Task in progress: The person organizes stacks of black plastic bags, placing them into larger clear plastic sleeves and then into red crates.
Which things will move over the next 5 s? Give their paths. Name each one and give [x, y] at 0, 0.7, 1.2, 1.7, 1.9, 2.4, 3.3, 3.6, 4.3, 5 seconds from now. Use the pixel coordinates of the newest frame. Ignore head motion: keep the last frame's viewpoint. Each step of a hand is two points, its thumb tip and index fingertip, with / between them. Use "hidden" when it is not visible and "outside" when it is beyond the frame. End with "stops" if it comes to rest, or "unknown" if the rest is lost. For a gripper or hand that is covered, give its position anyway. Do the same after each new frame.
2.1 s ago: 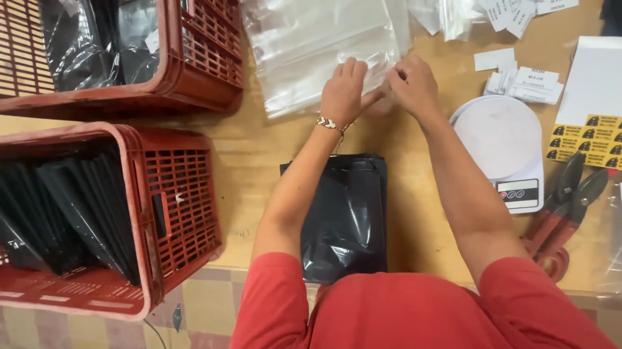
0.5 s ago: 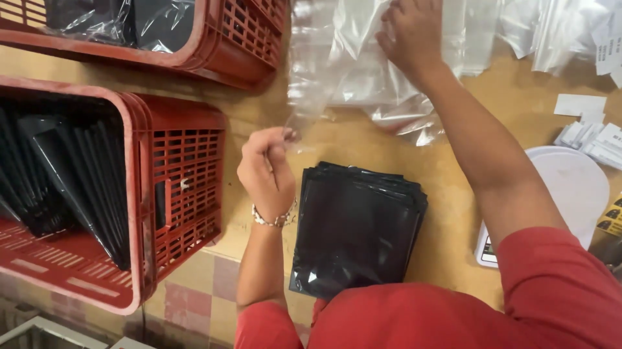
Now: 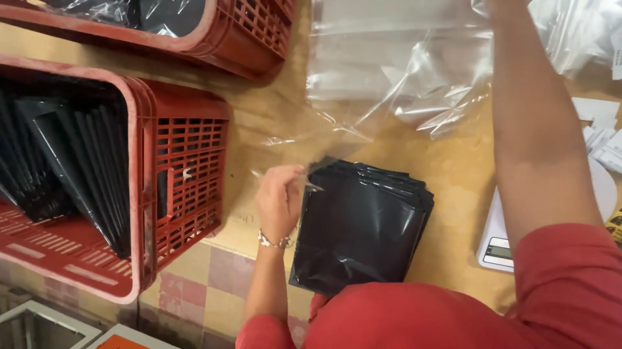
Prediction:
clear plastic sleeve: [374, 92] [352, 193] [350, 219] [350, 231] [348, 244] [357, 237] [339, 256] [340, 269] [388, 130] [389, 131]
left hand: [293, 175]/[299, 176] [392, 288]/[390, 277] [332, 274]/[332, 266] [328, 274]/[319, 272] [327, 291]/[322, 283] [320, 263]/[319, 266] [252, 269]/[245, 268] [267, 267]/[258, 267] [305, 159]/[305, 155] [319, 154]/[314, 157]

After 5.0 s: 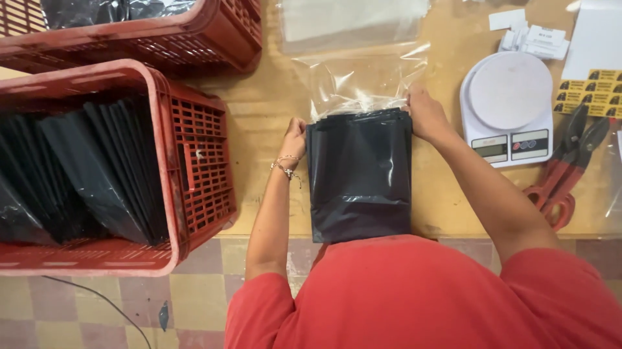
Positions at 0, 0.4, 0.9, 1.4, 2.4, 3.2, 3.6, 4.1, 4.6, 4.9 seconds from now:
clear plastic sleeve: [362, 85] [362, 85] [363, 92] [363, 99] [359, 104] [359, 117] [360, 121] [356, 171] [348, 179] [349, 174]
left hand: [309, 127]/[306, 131] [311, 130]/[310, 128] [307, 134]/[311, 138] [313, 140]/[306, 140] [320, 145]/[302, 148] [292, 159]/[293, 159] [302, 164]/[302, 149] [310, 232]/[308, 223] [300, 226]/[299, 212] [324, 171]/[310, 169]
right hand: [404, 108]/[410, 103] [400, 114]/[408, 110] [412, 121]/[411, 128] [399, 129]/[410, 125] [384, 128]/[405, 135] [410, 135]/[414, 135] [409, 147]/[401, 143] [419, 219]/[412, 211] [416, 206]/[412, 194] [375, 143]/[384, 142]

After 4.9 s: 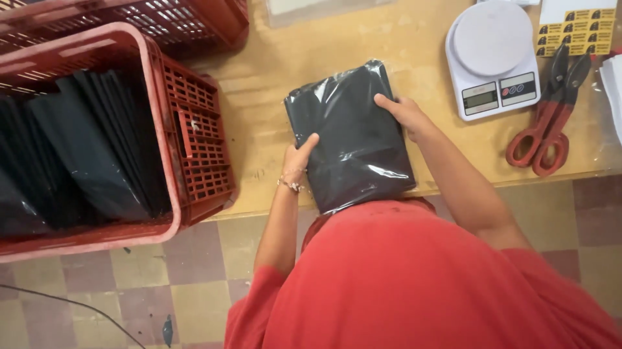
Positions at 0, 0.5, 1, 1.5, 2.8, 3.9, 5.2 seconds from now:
stack of black plastic bags: [349, 137] [354, 149] [322, 91] stops
clear plastic sleeve: [349, 137] [354, 153] [324, 99] [319, 109] [323, 98] stops
small white paper label: hidden hidden hidden hidden outside [339, 124] [326, 96]
left hand: [324, 134]/[309, 140] [339, 196]/[323, 184] [310, 161]/[287, 149] [304, 201]/[299, 201] [351, 163]/[340, 159] [345, 158]/[341, 159] [352, 146]/[316, 116]
right hand: [372, 99]/[380, 103] [387, 182]/[397, 158] [365, 125]/[374, 106] [471, 89]/[474, 88] outside [346, 157]/[352, 155] [391, 164]/[400, 139]

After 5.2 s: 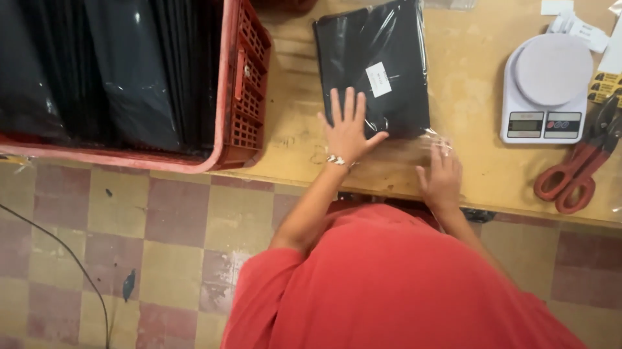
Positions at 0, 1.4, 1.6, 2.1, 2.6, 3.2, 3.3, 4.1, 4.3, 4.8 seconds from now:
stack of black plastic bags: [372, 70] [375, 80] [382, 97] [397, 78] outside outside outside outside stops
clear plastic sleeve: [375, 81] [381, 89] [388, 108] [403, 95] outside outside outside outside stops
small white paper label: [378, 79] [380, 64] [385, 85] [415, 62] outside outside outside outside stops
left hand: [388, 134]/[361, 95] [364, 117]/[348, 120] [378, 123]/[358, 126] [385, 129]/[351, 92] outside outside outside [406, 2]/outside [401, 7]/[402, 0] outside
right hand: [417, 164]/[433, 142] [420, 71]/[409, 86] [427, 86]/[412, 97] [424, 91]/[405, 108] outside outside outside [400, 135]/[400, 132] [419, 132]/[416, 131] [416, 2]/outside

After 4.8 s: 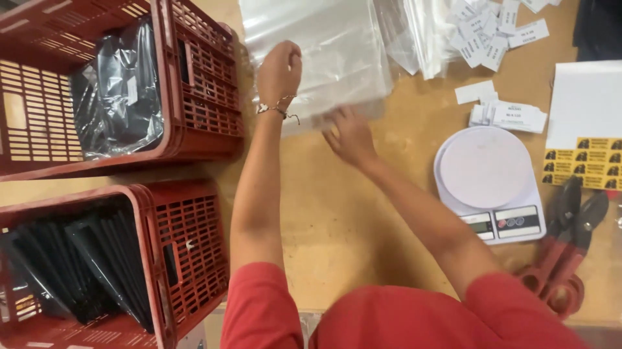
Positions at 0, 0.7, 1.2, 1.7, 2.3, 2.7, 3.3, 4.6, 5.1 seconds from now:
clear plastic sleeve: [319, 58] [321, 51] [332, 100] [351, 166] [332, 167] stops
stack of black plastic bags: [112, 264] [112, 264] [112, 264] [112, 264] [112, 264] [128, 249] [106, 267] [105, 260] [108, 259]
left hand: [291, 56]/[300, 59] [318, 108]/[331, 106] [323, 173]/[337, 169] [340, 211]/[339, 198] [128, 315]/[128, 316] [122, 298]/[119, 291] [135, 300]/[124, 293] [133, 303]/[108, 294] [137, 312]/[107, 298]
right hand: [326, 128]/[327, 117] [315, 25]/outside [349, 12]/[346, 16] [372, 154]/[379, 140] [250, 226]/[240, 221] [164, 307]/[145, 309] [123, 328]/[131, 323] [120, 313]/[129, 311] [133, 297]/[142, 297]

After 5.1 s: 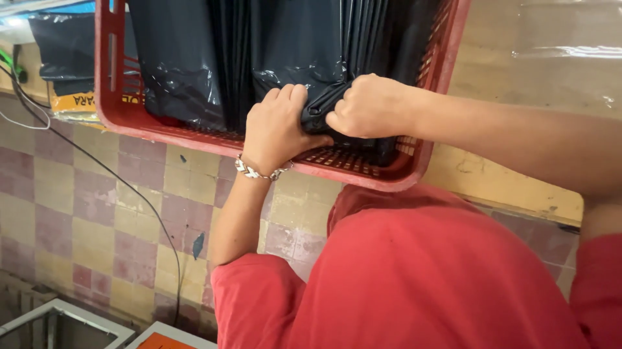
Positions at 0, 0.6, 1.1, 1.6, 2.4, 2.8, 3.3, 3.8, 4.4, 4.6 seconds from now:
stack of black plastic bags: [311, 53] [312, 40] [312, 40] [324, 16] [541, 166] [607, 141] [621, 143] [600, 138] [586, 149] [596, 154]
left hand: [328, 140]/[300, 107] [320, 130]/[294, 105] [338, 133]/[297, 91] [324, 84]/[309, 45] outside outside [568, 208]/[574, 188] [520, 181]/[495, 182] [517, 175]/[504, 178] [520, 180]/[511, 186]
right hand: [338, 117]/[352, 120] [347, 137]/[361, 145] [330, 116]/[345, 109] [348, 82]/[334, 92] [567, 92]/[537, 89] outside outside outside outside outside

